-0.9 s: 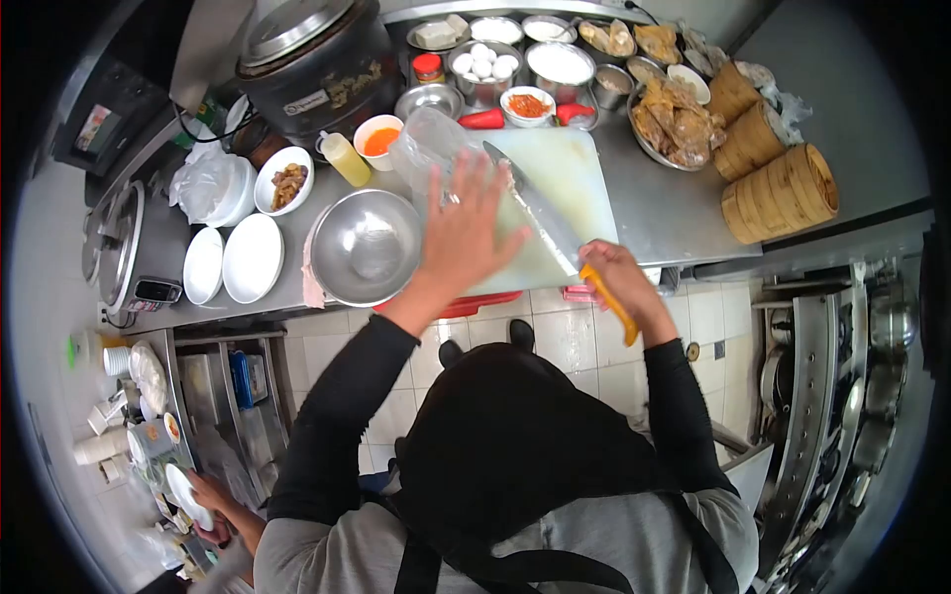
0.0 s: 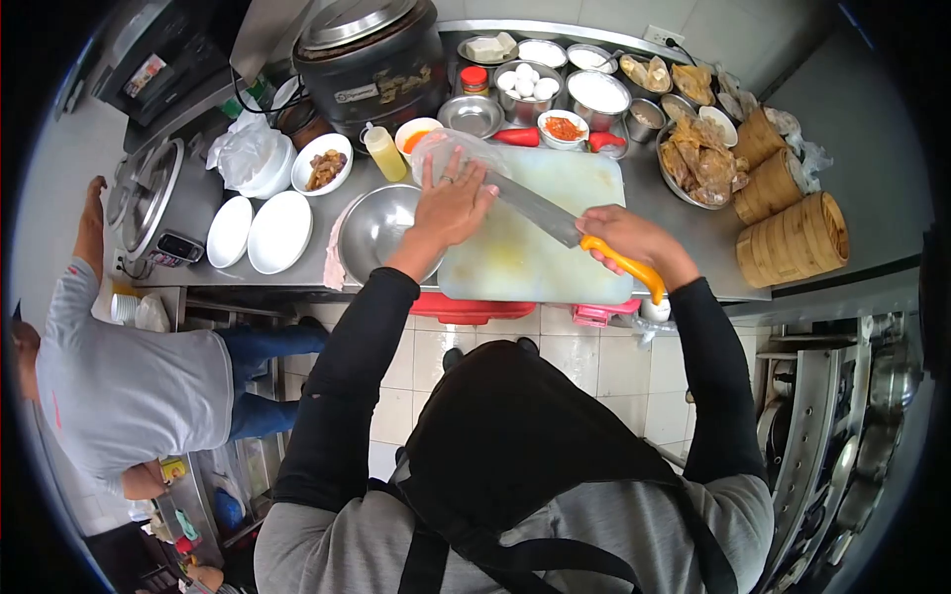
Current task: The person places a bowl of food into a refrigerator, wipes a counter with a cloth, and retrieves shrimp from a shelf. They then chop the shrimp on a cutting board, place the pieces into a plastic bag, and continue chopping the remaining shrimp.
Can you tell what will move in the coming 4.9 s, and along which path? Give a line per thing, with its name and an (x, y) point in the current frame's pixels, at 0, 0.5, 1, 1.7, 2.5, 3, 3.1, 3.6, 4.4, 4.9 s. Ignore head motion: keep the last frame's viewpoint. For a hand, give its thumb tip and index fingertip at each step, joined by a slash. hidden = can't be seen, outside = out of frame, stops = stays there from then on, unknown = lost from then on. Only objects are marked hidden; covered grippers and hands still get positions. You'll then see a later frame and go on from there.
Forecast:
long knife with yellow-orange handle: (565, 229) (693, 305) (689, 313) (726, 391) (761, 348) (753, 343) (753, 350) (771, 366) (701, 319) (666, 309)
large stainless steel mixing bowl: (383, 233) (383, 233) (383, 233) (383, 233) (383, 233) (399, 252) (435, 262) (719, 275) (720, 256) (720, 256)
pink cloth: (333, 260) (333, 260) (333, 260) (333, 260) (333, 260) (333, 260) (333, 260) (333, 260) (381, 217) (401, 227)
left hand: (492, 193)/(481, 166) (481, 258)/(482, 239) (592, 275)/(595, 270) (630, 180)/(628, 181) (595, 318)/(593, 308) (400, 302)/(393, 305) (413, 313)/(405, 310) (688, 281)/(667, 257) (400, 208)/(376, 202) (475, 169)/(463, 167)
right hand: (583, 226)/(587, 244) (696, 332)/(687, 338) (698, 332)/(689, 340) (721, 413)/(710, 415) (761, 369)/(751, 372) (757, 366)/(747, 371) (757, 373)/(747, 378) (771, 389)/(761, 393) (711, 352)/(704, 361) (677, 339)/(672, 346)

